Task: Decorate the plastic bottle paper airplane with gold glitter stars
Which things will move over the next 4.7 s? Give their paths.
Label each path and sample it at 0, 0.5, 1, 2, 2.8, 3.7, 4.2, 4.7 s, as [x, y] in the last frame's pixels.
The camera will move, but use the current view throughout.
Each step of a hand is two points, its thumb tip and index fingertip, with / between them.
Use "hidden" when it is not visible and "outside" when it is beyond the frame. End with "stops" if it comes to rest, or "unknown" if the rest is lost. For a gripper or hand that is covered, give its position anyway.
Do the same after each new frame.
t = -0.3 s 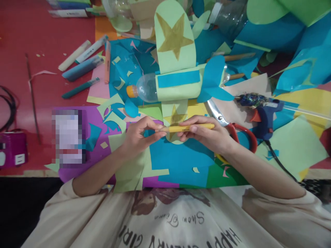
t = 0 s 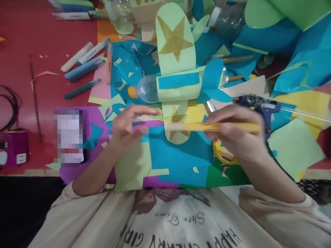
yellow marker: [215, 127] [246, 61] [243, 72] stops
teal marker: [82, 89] [84, 92] [111, 90] [264, 80] [208, 123] [194, 143] [299, 123] [234, 108]
plastic bottle airplane with star wings: [178, 86] [178, 86] [178, 86] [178, 86] [173, 87] [154, 81] [172, 107] [175, 103]
left hand: [149, 123]/[152, 113] [105, 95]/[106, 82] unknown
right hand: [218, 126]/[207, 125] [228, 84]/[254, 45] [186, 149]/[178, 138] [226, 94]/[225, 83] [184, 122]/[197, 118] [176, 145]/[176, 138] [240, 115]/[250, 97] [209, 112]/[208, 100]

